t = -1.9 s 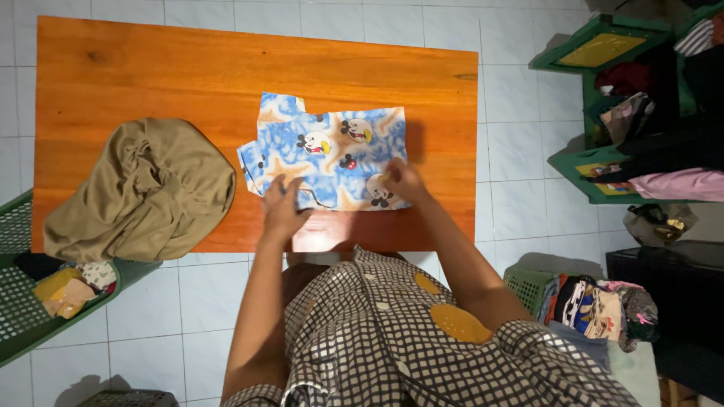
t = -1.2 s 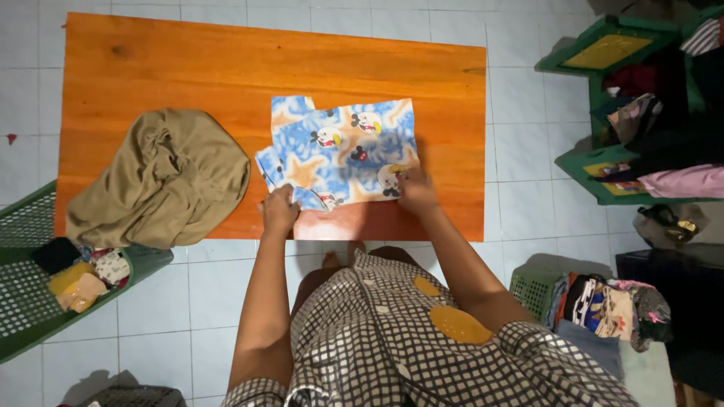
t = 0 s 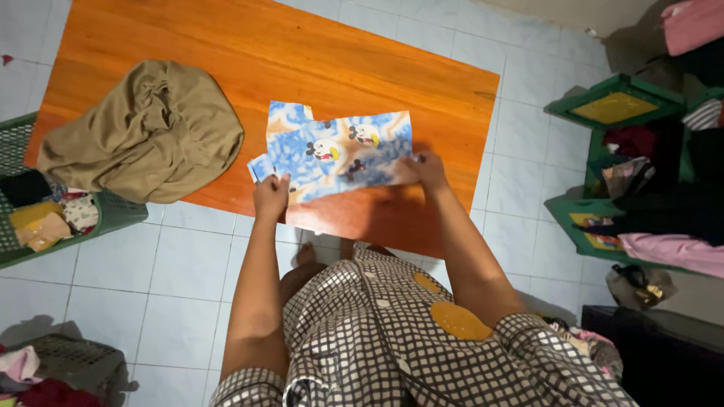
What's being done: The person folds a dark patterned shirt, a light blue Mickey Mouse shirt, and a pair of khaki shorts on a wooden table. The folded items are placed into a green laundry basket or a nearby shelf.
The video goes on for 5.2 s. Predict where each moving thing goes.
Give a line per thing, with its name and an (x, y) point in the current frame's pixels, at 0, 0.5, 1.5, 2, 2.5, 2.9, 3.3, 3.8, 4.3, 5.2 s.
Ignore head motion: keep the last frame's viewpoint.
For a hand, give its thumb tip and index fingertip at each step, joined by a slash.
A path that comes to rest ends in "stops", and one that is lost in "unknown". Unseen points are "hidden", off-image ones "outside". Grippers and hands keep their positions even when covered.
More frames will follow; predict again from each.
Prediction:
light blue Mickey Mouse shirt: (337, 151) (341, 165) (341, 167) (339, 168) (343, 167) (345, 167) (347, 164) (339, 163) (334, 164) (325, 170)
left hand: (285, 176)/(279, 185) (282, 186)/(277, 184) (307, 193)/(292, 173) (251, 192)/(260, 199) (272, 195)/(271, 180) (268, 177)/(257, 162) (280, 174)/(278, 175) (266, 156)/(265, 152) (258, 167)/(254, 170) (252, 173)/(251, 174)
right hand: (404, 159)/(407, 159) (400, 161)/(408, 158) (372, 194)/(381, 167) (362, 178)/(364, 165) (282, 192)/(286, 184) (282, 187)/(283, 181) (287, 179)/(287, 177) (303, 167)/(303, 160) (282, 199)/(285, 180) (315, 169)/(318, 162)

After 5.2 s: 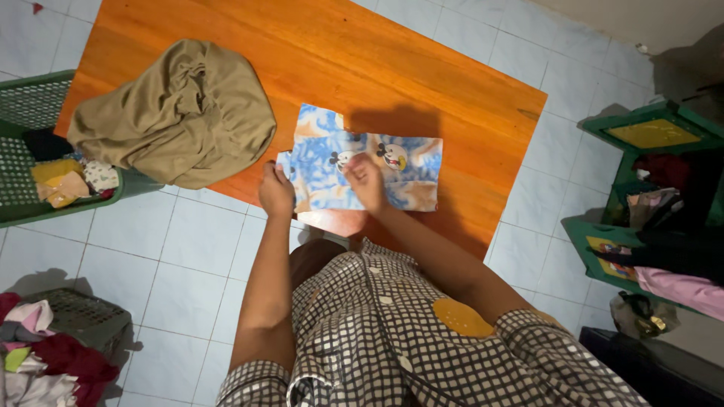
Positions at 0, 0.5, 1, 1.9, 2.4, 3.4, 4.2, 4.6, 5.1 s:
light blue Mickey Mouse shirt: (353, 172) (358, 170) (360, 169) (364, 177) (360, 184) (334, 184) (326, 182) (326, 181) (341, 186)
left hand: (280, 167)/(278, 167) (310, 167)/(303, 146) (318, 159)/(313, 145) (307, 154)/(310, 148) (301, 193)/(305, 194) (368, 175)/(377, 172) (340, 188)/(350, 165) (342, 187)/(336, 168) (368, 177)/(364, 172)
right hand: (344, 170)/(348, 164) (380, 176)/(399, 149) (412, 155)/(419, 133) (440, 166)/(438, 159) (431, 183)/(446, 171) (389, 184)/(397, 164) (360, 210)/(376, 170) (365, 199)/(387, 165) (381, 175)/(381, 176)

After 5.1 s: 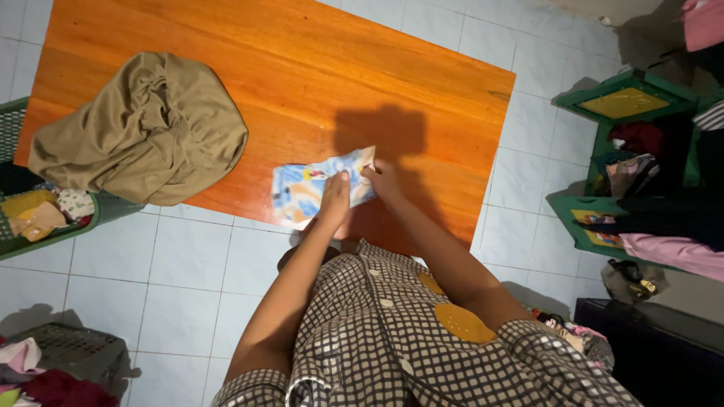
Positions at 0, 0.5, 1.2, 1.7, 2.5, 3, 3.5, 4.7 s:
light blue Mickey Mouse shirt: (321, 185) (320, 186) (314, 191) (319, 209) (37, 325) outside outside (78, 199)
left hand: (347, 174)/(343, 169) (311, 182)/(294, 172) (315, 208)/(292, 187) (305, 217)/(284, 213) outside outside outside (78, 215)/(67, 215)
right hand: (361, 171)/(361, 171) (331, 185)/(334, 172) (315, 200)/(314, 164) (299, 193)/(316, 190) (5, 313)/(4, 299) outside outside (86, 211)/(88, 199)

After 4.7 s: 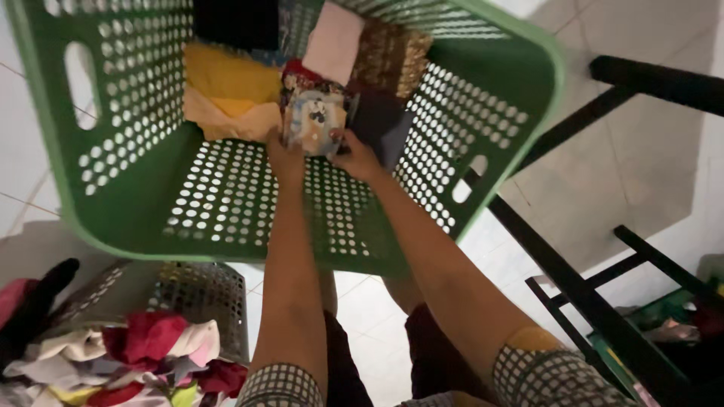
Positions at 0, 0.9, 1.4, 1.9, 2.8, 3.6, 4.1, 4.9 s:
left hand: (297, 138)/(275, 124) (629, 344)/(614, 286) outside outside outside unknown
right hand: (330, 158)/(333, 133) outside outside outside outside outside outside outside

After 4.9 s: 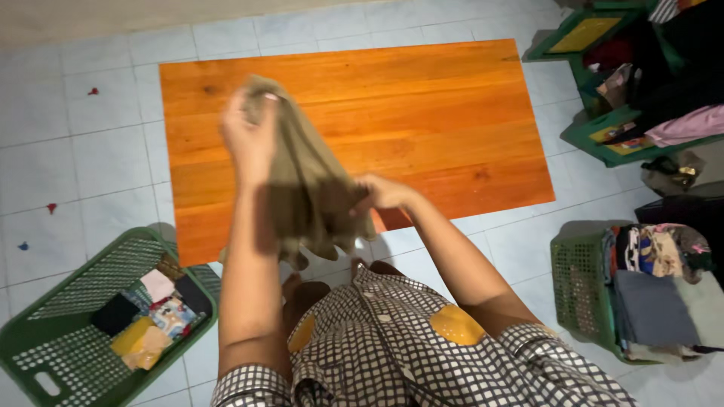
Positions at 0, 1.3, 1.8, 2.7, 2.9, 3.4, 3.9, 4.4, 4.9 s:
khaki shorts: (305, 181) outside (331, 127) (328, 151) (328, 150) (319, 151) (325, 125) (352, 111) (368, 136)
left hand: (272, 97)/(263, 86) outside (260, 209)/(262, 195) (275, 190)/(266, 195) (270, 190)/(262, 195) (268, 199)/(259, 200) (250, 165)/(246, 168) (265, 137)/(252, 112) (277, 112)/(262, 111)
right hand: (351, 215)/(335, 197) outside (455, 165)/(450, 161) (442, 191)/(441, 175) (400, 175)/(405, 159) (353, 143)/(364, 141) (372, 111)/(371, 103) (427, 80)/(433, 69) (442, 110)/(446, 104)

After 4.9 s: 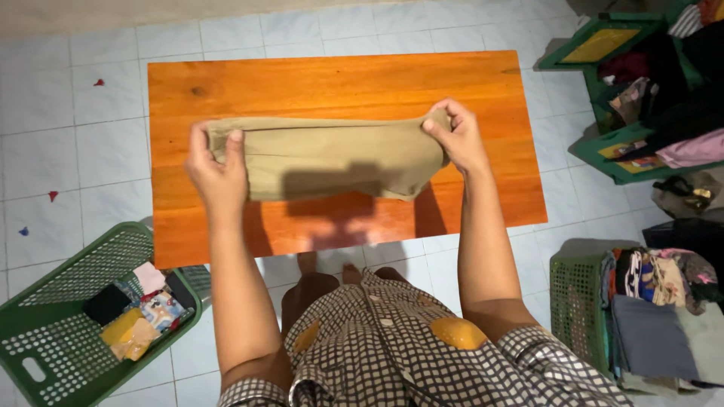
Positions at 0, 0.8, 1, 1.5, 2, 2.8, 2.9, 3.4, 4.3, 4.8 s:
khaki shorts: (330, 156) (326, 184) (338, 156) (313, 148) (300, 164) (297, 159) (297, 157) (299, 162) (310, 164) (325, 169)
left hand: (235, 126)/(221, 124) (221, 142)/(216, 136) (231, 134)/(222, 124) (193, 176)/(191, 162) (306, 207)/(299, 195) (350, 161)/(344, 163) (353, 162)/(348, 164) (376, 177)/(371, 182) (282, 153)/(278, 142) (325, 150)/(311, 128)
right hand: (423, 127)/(428, 121) (419, 175)/(416, 168) (429, 138)/(426, 132) (367, 191)/(365, 174) (384, 188)/(393, 191) (376, 184)/(386, 180) (373, 186)/(380, 181) (387, 206)/(387, 203) (405, 189)/(413, 190) (359, 209)/(364, 223)

